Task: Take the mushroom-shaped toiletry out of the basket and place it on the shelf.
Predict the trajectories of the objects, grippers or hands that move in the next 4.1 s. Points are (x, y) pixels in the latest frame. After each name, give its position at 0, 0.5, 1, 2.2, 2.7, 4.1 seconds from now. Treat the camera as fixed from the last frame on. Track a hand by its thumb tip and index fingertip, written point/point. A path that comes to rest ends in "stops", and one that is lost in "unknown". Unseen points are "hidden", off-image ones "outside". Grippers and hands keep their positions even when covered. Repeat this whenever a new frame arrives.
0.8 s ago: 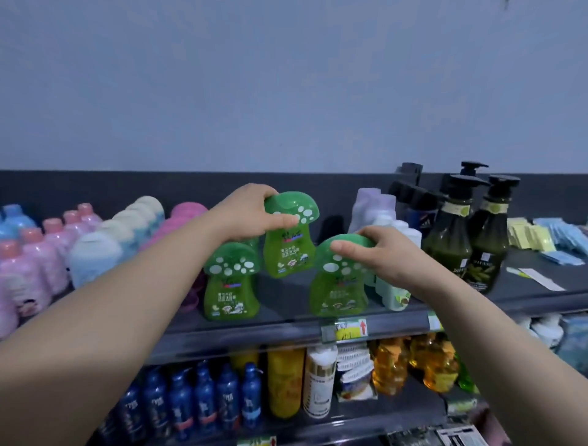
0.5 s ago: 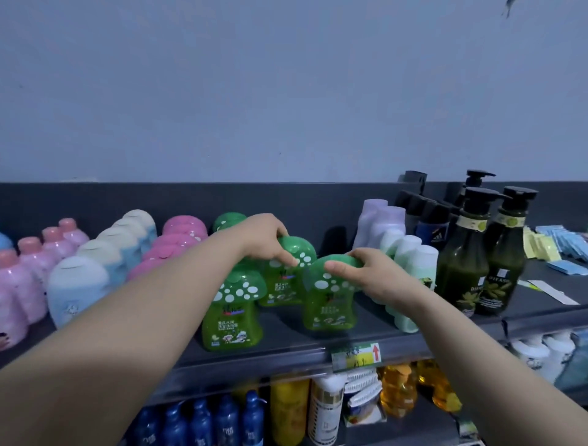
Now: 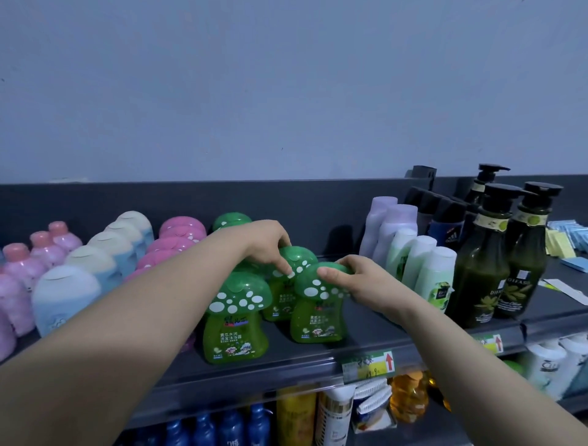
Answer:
green mushroom-shaped bottle: (320, 303) (300, 307) (296, 309) (305, 298) stops
left hand: (294, 274)/(291, 256) (270, 252)/(271, 237) (258, 255)/(258, 245) (80, 425)/(90, 379) (23, 348)/(27, 310) (45, 301)/(40, 290)
right hand: (314, 270)/(327, 274) (297, 271)/(314, 276) (296, 273)/(313, 275) (209, 352)/(227, 295) (149, 327)/(162, 283) (164, 264)/(164, 248)

